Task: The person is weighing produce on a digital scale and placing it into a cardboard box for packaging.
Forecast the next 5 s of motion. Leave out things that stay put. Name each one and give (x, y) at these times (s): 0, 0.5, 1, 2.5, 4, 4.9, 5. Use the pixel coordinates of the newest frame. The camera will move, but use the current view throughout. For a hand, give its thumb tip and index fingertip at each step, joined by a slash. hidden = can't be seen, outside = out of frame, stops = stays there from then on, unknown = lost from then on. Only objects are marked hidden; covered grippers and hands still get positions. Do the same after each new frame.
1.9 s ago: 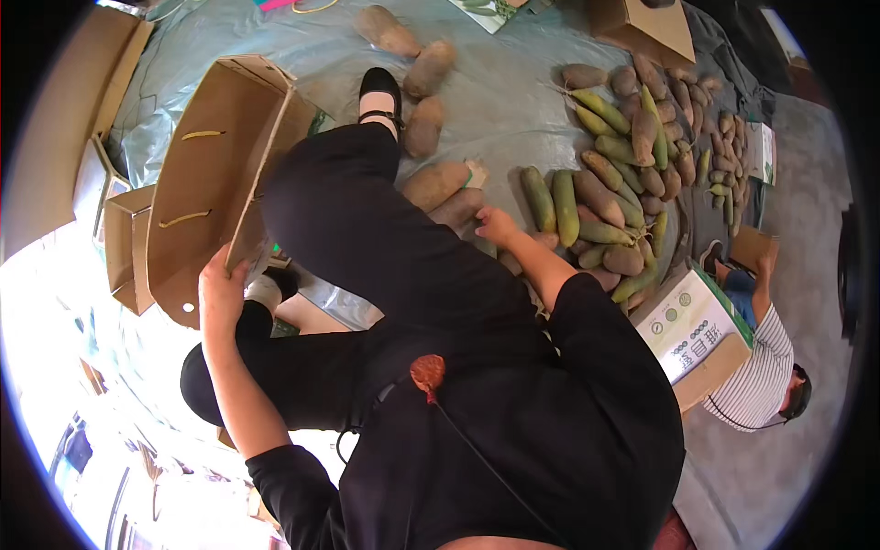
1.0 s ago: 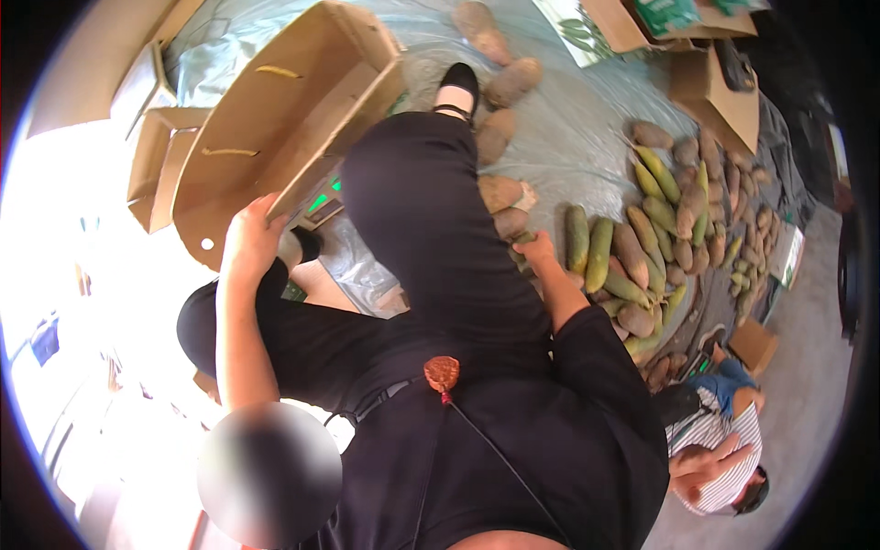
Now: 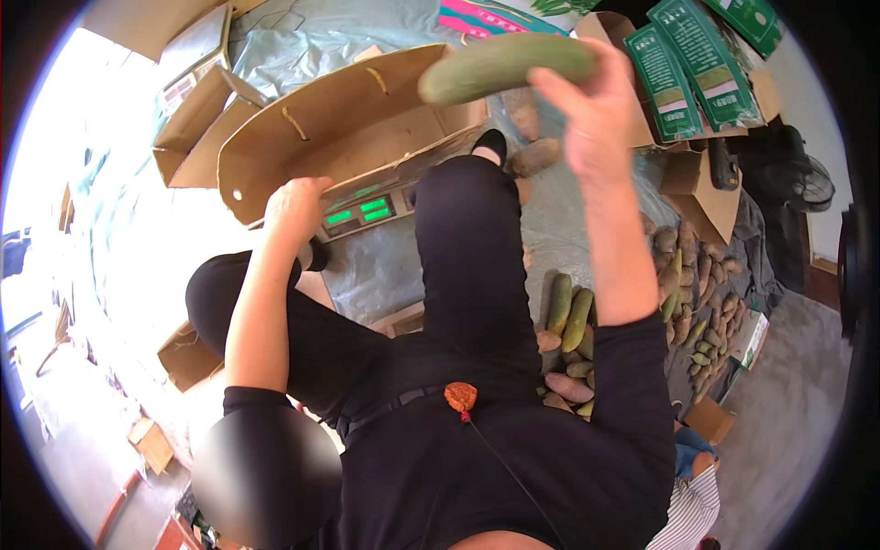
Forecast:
dark green radish: (506, 66) (412, 106) stops
dark green radish: (558, 302) (558, 302) (558, 302) (575, 262) (363, 130) stops
light green radish: (577, 319) (577, 319) (577, 319) (577, 319) (577, 319) (559, 221) (559, 218)
right hand: (538, 78)/(572, 47) (544, 135)/(552, 122) (573, 298)/(588, 291) (566, 269)/(581, 249) (486, 256)/(490, 246) (551, 249)/(553, 222) (543, 233)/(542, 210)

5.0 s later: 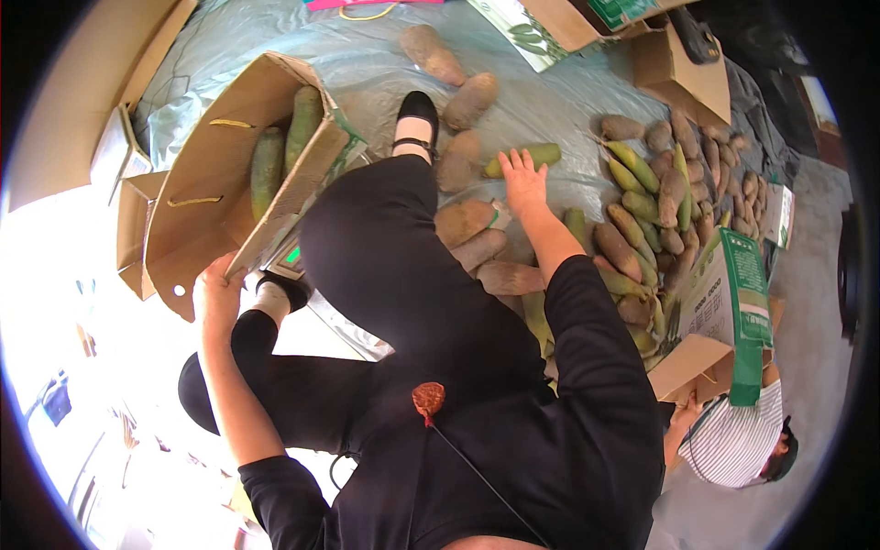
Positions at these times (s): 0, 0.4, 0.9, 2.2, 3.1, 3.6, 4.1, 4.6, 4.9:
light green radish: (523, 159) (525, 164) (517, 137) (241, 165) (241, 165) (241, 165) (241, 165) hidden hidden
yellow-green radish: hidden hidden hidden (569, 291) (573, 293) (494, 93) (339, 153) (255, 203) (255, 203)
right hand: (515, 179)/(504, 154) (513, 176)/(506, 166) (525, 138)/(538, 116) (583, 253)/(598, 243) (569, 276)/(585, 257) (518, 109)/(560, 54) (474, 116)/(479, 93) (576, 245)/(585, 239) (568, 268)/(571, 275)

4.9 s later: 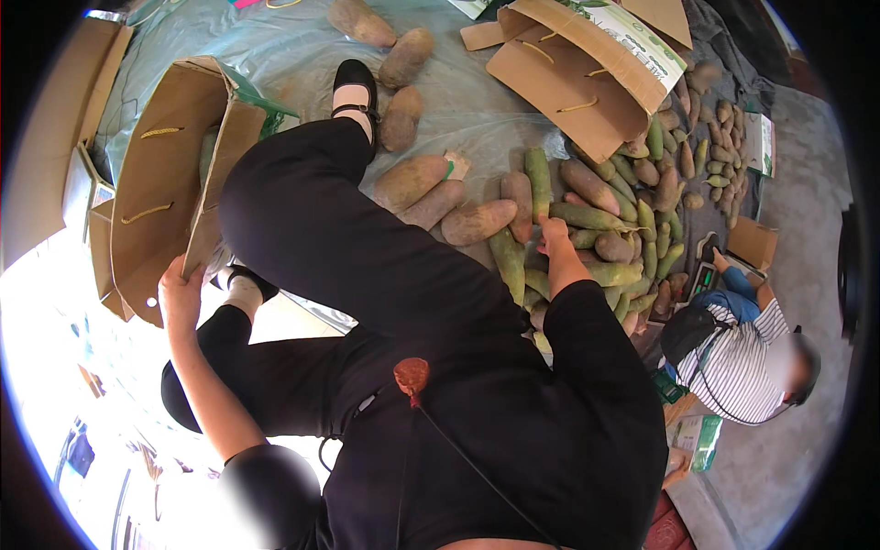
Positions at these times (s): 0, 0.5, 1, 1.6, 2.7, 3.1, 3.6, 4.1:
long green radish: (538, 181) (537, 179) (538, 175) (384, 39) (201, 154) stops
green radish with thin root: (507, 264) (507, 264) (507, 264) hidden (486, 251) (498, 231) (515, 200) (307, 24)
left hand: (200, 268)/(197, 256) (200, 271)/(198, 259) (207, 267)/(205, 260) (210, 266)/(205, 249) (202, 267)/(198, 253) (206, 269)/(201, 253) (199, 288)/(188, 268) (197, 280)/(193, 272)
right hand: (539, 212)/(545, 219) (537, 203)/(543, 216) (537, 202)/(547, 200) (436, 79)/(432, 54) (487, 239)/(503, 222) (480, 242)/(497, 228) (525, 195)/(538, 173) (368, 3)/outside

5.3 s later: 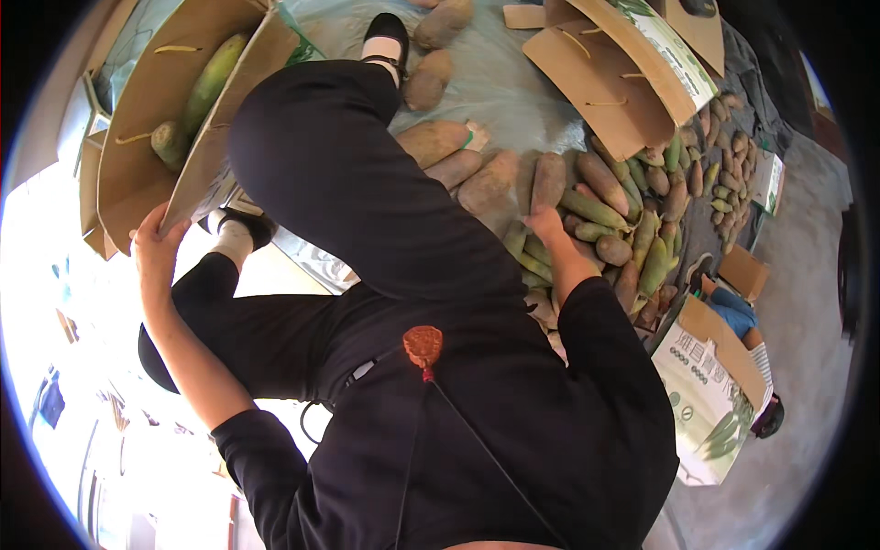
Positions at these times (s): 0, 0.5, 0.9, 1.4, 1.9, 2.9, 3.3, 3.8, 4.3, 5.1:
large tapered green radish: (514, 241) (515, 209) (515, 170) (511, 81) (182, 52) (203, 95) stops
dull green radish with root tail: (594, 210) (594, 210) (594, 210) (594, 210) (594, 210) (594, 210) (594, 210) (594, 208) (584, 208) (583, 179)
left hand: (181, 224)/(171, 204) (187, 223)/(177, 204) (187, 225)/(178, 206) (189, 218)/(184, 203) (185, 216)/(180, 200) (187, 210)/(175, 185) (178, 214)/(167, 188) (178, 215)/(168, 193) (177, 212)/(169, 197) (118, 224)/(106, 208)
right hand: (524, 216)/(535, 209) (507, 231)/(519, 221) (497, 224)/(501, 209) (558, 80)/(572, 42) outside (500, 199)/(502, 190) (503, 209)/(504, 203) (582, 213)/(585, 198) (587, 214)/(582, 188) (579, 193)/(593, 173)

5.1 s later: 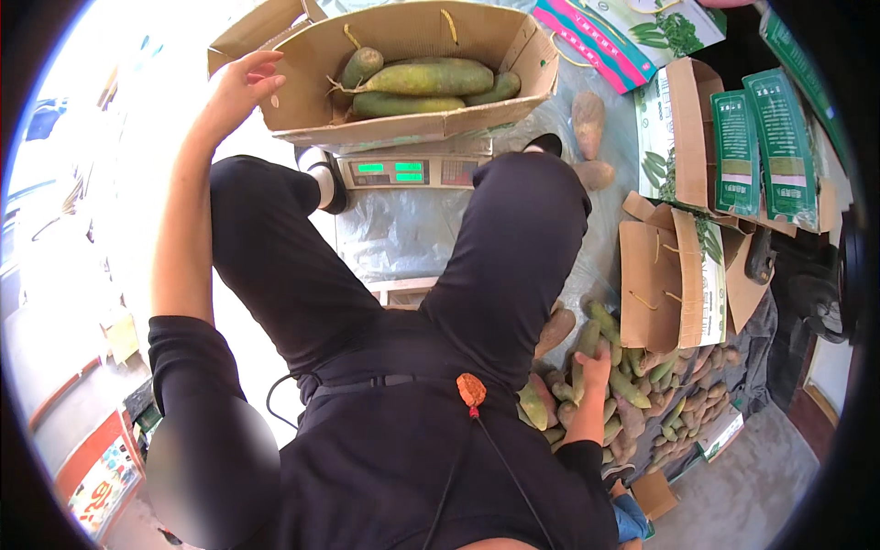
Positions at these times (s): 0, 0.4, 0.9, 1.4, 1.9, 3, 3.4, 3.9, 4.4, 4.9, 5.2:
cardboard gift box with yellow rope handles: (410, 80) (410, 80) (410, 80) (402, 73) (407, 73) (377, 74) (204, 126) (191, 297) (244, 332) (261, 393) (261, 393)
dull green radish with root tail: (587, 351) (657, 182) (383, 94) (383, 124) (383, 124) (383, 124) (383, 124) hidden hidden hidden hidden
left hand: (280, 80)/(280, 56) (276, 66)/(266, 45) (270, 85)/(259, 68) (279, 88)/(272, 79) (278, 96)/(277, 100) (268, 109)/(268, 117) (183, 192)/(188, 193) (199, 349)/(202, 354) (202, 363)/(192, 363) (289, 252)/(281, 231) (292, 292)/(281, 265)
right hand: (577, 359)/(597, 352) (647, 203)/(665, 176) (374, 106)/(374, 74) (538, 34)/(549, 27) (549, 61)/(565, 72) (534, 42)/(549, 51) (356, 25)/(380, 25) (229, 230)/(226, 214) (210, 250)/(215, 245) (326, 57)/(335, 53) (603, 98)/(597, 94)

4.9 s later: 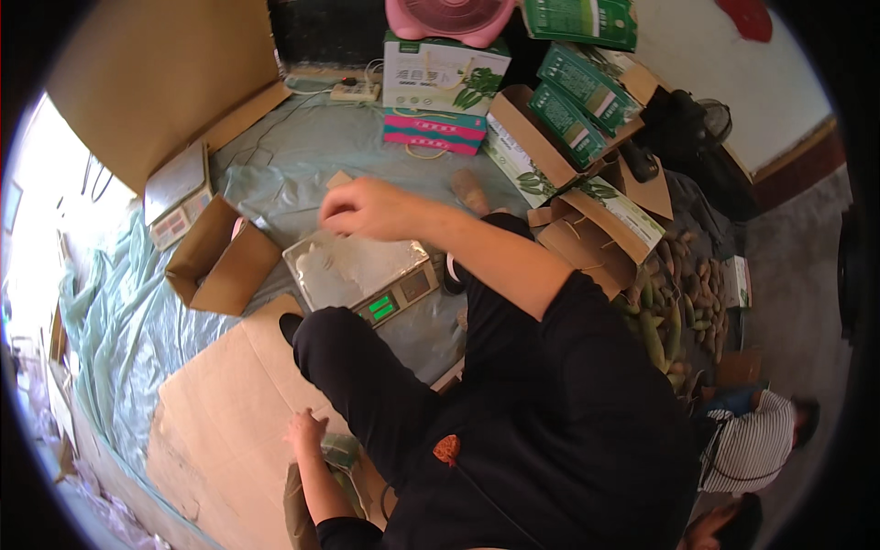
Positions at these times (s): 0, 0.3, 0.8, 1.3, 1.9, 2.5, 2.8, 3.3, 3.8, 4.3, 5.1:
green and white cardboard gift box: (601, 234) (601, 234) (601, 234) (601, 234) (605, 233) (629, 238) (657, 217) (572, 159) (423, 164) (367, 217) (367, 219)
left hand: (328, 422)/(309, 411) (349, 455)/(322, 442) (358, 468)/(343, 455) (364, 463)/(352, 455) (302, 445)/(302, 442) (275, 420)/(275, 419) (238, 367)/(226, 353) (306, 273)/(303, 244) (323, 221)/(307, 211) (310, 261)/(287, 243) (359, 278)/(351, 261)
right hand: (332, 229)/(331, 226) (479, 170)/(475, 170) (552, 214)/(550, 217) (604, 265)/(600, 270) (641, 274)/(621, 270) (676, 245)/(670, 243) (708, 225)/(706, 222) (639, 141)/(631, 129) (344, 203)/(362, 194) (421, 235)/(414, 236) (554, 257)/(554, 250)

